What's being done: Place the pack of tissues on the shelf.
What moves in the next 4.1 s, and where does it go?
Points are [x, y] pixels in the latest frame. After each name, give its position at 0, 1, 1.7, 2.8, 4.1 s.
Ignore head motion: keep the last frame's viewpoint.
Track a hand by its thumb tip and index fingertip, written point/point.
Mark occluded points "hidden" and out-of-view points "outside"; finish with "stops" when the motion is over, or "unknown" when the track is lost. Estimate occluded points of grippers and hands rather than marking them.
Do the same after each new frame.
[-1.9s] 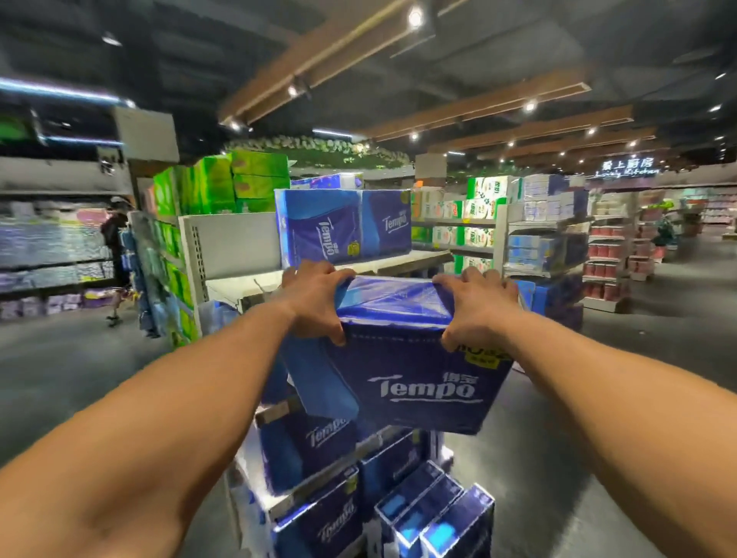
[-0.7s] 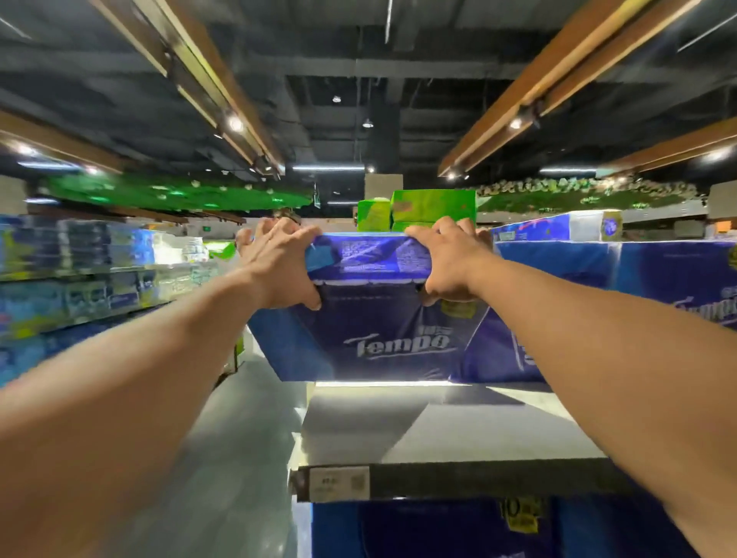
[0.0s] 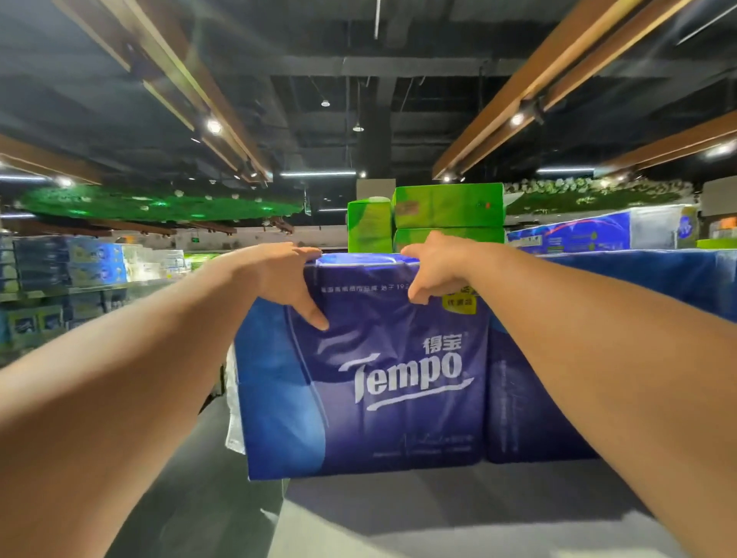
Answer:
blue Tempo tissue pack: [363, 368] [381, 378] [381, 378] hidden hidden
left hand: [329, 326]/[321, 255] [324, 370]/[288, 261] unknown
right hand: [416, 299]/[403, 248] [360, 363]/[386, 320] unknown

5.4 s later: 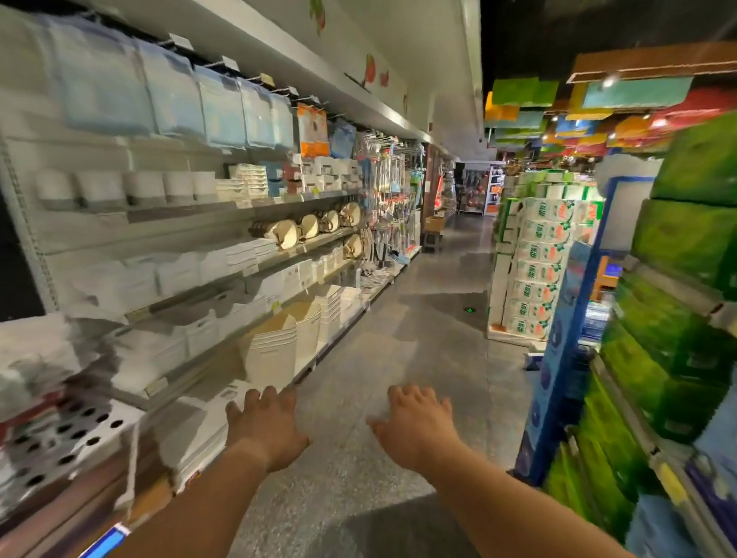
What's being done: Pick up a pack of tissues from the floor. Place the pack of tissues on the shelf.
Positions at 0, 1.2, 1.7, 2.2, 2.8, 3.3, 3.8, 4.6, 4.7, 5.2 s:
blue Tempo tissue pack: outside outside outside outside outside outside [25, 498] outside outside outside
left hand: [315, 426]/[293, 379] [172, 509]/[107, 513] [103, 551]/[51, 555] outside outside outside outside outside outside unknown
right hand: [369, 411]/[388, 390] [228, 440]/[227, 429] [169, 481]/[166, 462] outside/[129, 545] outside outside [68, 456]/[25, 421] outside outside outside

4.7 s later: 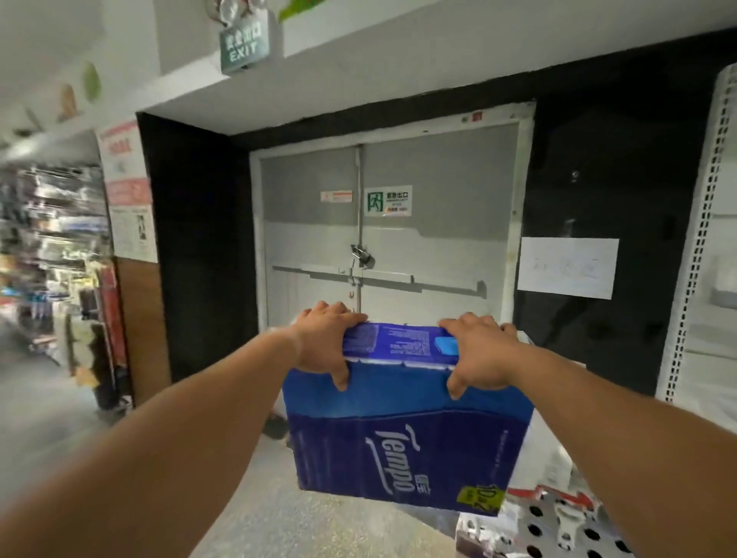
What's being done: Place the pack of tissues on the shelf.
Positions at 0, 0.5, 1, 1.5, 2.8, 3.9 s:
blue Tempo tissue pack: [403, 416] [254, 386] [152, 371] [73, 341] outside outside
left hand: [353, 379]/[370, 315] [198, 353]/[218, 302] [103, 348]/[119, 311] [31, 322]/[28, 293] outside outside
right hand: [443, 391]/[439, 321] [270, 354]/[275, 308] [171, 342]/[170, 310] [95, 312]/[80, 290] outside outside

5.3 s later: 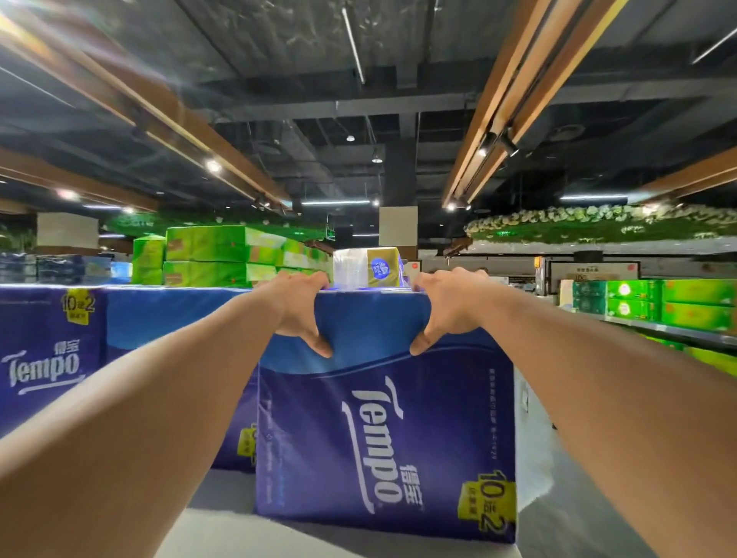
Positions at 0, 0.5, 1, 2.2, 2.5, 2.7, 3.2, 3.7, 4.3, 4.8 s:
left hand: [331, 360]/[324, 296] [319, 363]/[303, 276] [77, 499]/[90, 358] unknown
right hand: [407, 355]/[415, 291] [409, 347]/[413, 279] [244, 464]/[272, 410] unknown

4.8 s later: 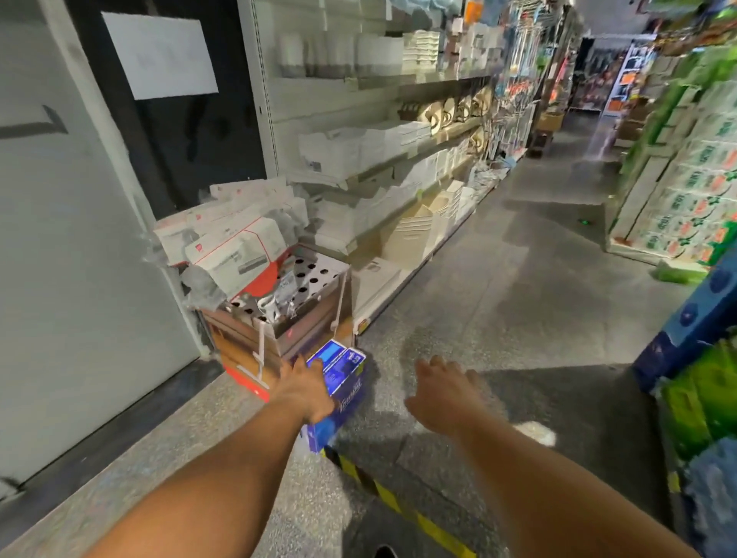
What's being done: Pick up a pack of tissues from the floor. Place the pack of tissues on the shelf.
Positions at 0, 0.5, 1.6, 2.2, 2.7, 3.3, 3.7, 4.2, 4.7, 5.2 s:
blue Tempo tissue pack: [339, 397] [339, 397] [339, 397] [334, 401] [334, 402] [350, 366] [371, 340] [370, 369] [321, 517] outside
left hand: [336, 399]/[315, 358] [362, 316]/[336, 302] [338, 368]/[317, 366] [340, 402]/[311, 390] [336, 405]/[315, 391] [348, 360]/[324, 341] [380, 321]/[345, 303] [399, 354]/[351, 330] [380, 542]/outside unknown
right hand: [411, 395]/[417, 366] [423, 307]/[426, 291] [359, 354]/[351, 341] [358, 384]/[341, 360] [359, 383]/[340, 362] [378, 336]/[355, 312] [405, 293]/[372, 268] [409, 305]/[362, 281] [354, 424]/[276, 419] outside

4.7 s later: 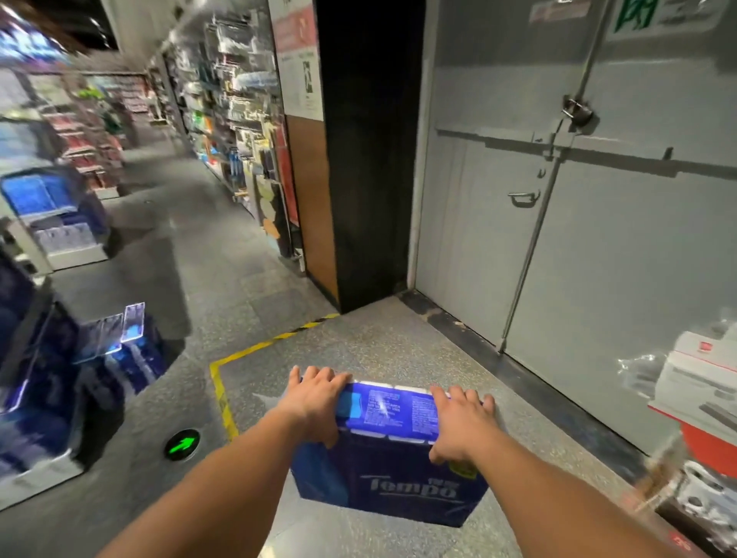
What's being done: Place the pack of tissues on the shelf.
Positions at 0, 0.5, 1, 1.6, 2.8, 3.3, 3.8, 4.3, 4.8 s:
blue Tempo tissue pack: [389, 454] [314, 323] [252, 256] [153, 207] outside outside outside outside outside
left hand: [336, 438]/[349, 373] [270, 312]/[274, 270] [223, 251]/[208, 221] [128, 201]/[108, 175] outside outside outside outside outside
right hand: [426, 455]/[434, 382] [338, 302]/[337, 263] [274, 235]/[259, 208] [177, 192]/[159, 167] outside outside outside outside outside

